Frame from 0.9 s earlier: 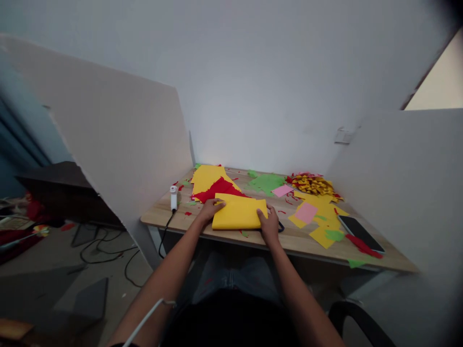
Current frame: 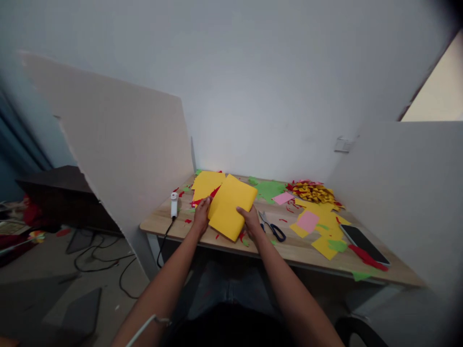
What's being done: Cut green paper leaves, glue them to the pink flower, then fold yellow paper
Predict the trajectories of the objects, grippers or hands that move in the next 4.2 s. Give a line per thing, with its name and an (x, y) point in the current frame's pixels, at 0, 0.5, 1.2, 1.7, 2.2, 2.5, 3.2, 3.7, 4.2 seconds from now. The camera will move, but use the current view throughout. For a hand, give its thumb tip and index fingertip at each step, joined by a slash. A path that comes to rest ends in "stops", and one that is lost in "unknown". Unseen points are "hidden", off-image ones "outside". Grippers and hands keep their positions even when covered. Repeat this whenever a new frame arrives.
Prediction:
folded yellow paper sheet: (231, 207) (234, 212) (237, 204) (234, 201) (236, 198) (236, 201) (244, 200) (241, 198) (240, 198)
left hand: (211, 200)/(212, 198) (228, 214)/(225, 207) (229, 214)/(230, 208) (225, 210)/(228, 209) (227, 212)/(229, 209) (228, 213)/(229, 211) (230, 216)/(228, 216) (221, 209)/(218, 206) (220, 210)/(215, 204)
right hand: (236, 208)/(240, 203) (243, 210)/(252, 202) (241, 211)/(245, 207) (236, 216)/(237, 211) (236, 217)/(239, 208) (236, 216)/(238, 208) (242, 212)/(245, 207) (235, 218)/(236, 214) (235, 217)/(236, 216)

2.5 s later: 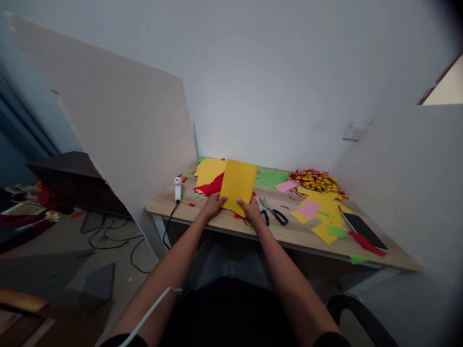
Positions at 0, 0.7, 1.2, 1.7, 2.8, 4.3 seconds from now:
left hand: (230, 198)/(231, 196) (232, 200)/(230, 201) (223, 194)/(221, 191) (223, 195)/(217, 189) (223, 196)/(218, 189) (227, 197)/(225, 195)

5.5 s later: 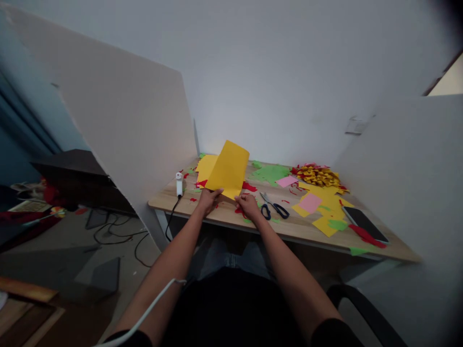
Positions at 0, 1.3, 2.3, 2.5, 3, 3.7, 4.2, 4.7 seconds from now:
folded yellow paper sheet: (229, 171) (237, 175) (237, 183) (235, 190) (256, 223) (258, 224) (257, 227) (253, 227)
left hand: (225, 189)/(221, 185) (233, 202)/(229, 202) unknown
right hand: (234, 195)/(234, 197) (240, 191)/(240, 190) (250, 190)/(251, 197) (246, 209)/(248, 215) (288, 221)/(284, 217) (296, 222)/(291, 220) (295, 224)/(290, 220) (292, 224)/(287, 216)

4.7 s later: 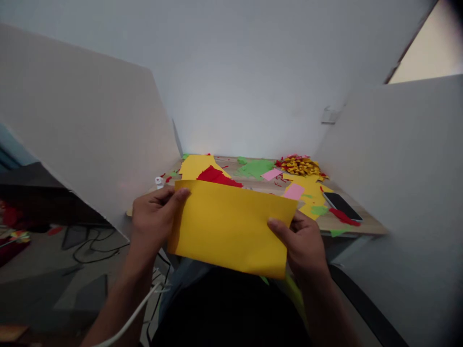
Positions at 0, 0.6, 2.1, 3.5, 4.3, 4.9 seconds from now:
folded yellow paper sheet: (231, 228) (232, 224) (220, 213) (214, 206) (214, 202) (212, 201)
right hand: (268, 221)/(265, 213) (270, 222)/(275, 221) (250, 200)/(254, 203) (224, 237)/(226, 212) (229, 233)/(227, 211) (204, 241)/(199, 217)

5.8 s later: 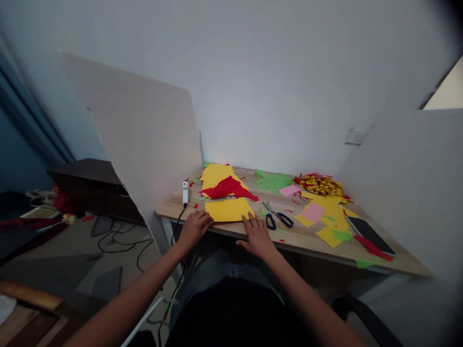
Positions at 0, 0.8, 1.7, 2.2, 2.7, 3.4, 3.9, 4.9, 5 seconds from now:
folded yellow paper sheet: (229, 210) (240, 238) (259, 235) (268, 230) (254, 219) (244, 252) (250, 251) (247, 249) (245, 253)
left hand: (213, 221)/(214, 222) (233, 205)/(231, 208) (241, 228)/(234, 236) (227, 207)/(223, 214) (225, 205)/(215, 211) (230, 205)/(226, 191) (231, 207)/(229, 212) (236, 216)/(234, 218) (238, 219)/(235, 221)
right hand: (240, 238)/(244, 216) (264, 217)/(262, 215) (289, 217)/(302, 202) (311, 218)/(314, 218) (296, 221)/(315, 207) (272, 225)/(271, 226) (284, 225)/(282, 222) (281, 228)/(279, 228) (275, 227)/(274, 230)

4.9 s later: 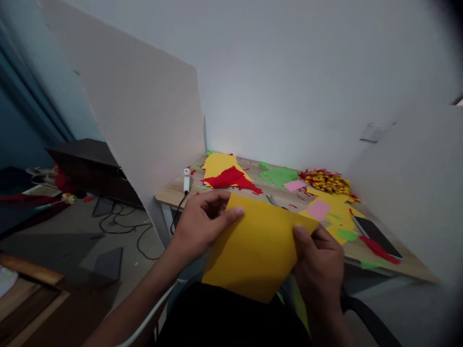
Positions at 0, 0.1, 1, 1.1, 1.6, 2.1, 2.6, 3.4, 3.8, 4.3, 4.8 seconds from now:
folded yellow paper sheet: (255, 247) (252, 251) (235, 246) (231, 218) (235, 204) (232, 211) stops
left hand: (245, 210)/(241, 212) (247, 213)/(242, 215) (250, 195)/(248, 199) (243, 179)/(241, 182) (246, 199)/(244, 187) (241, 208)/(242, 203) (243, 205)/(244, 197) (241, 200)/(243, 192) stops
right hand: (292, 226)/(288, 225) (287, 225)/(283, 227) (248, 211)/(246, 220) (248, 210)/(248, 221) (251, 212)/(253, 219) (248, 216)/(244, 208) (241, 199)/(243, 193) (241, 197)/(243, 190) (251, 201)/(245, 192) (254, 210)/(248, 203) (260, 221)/(250, 214)

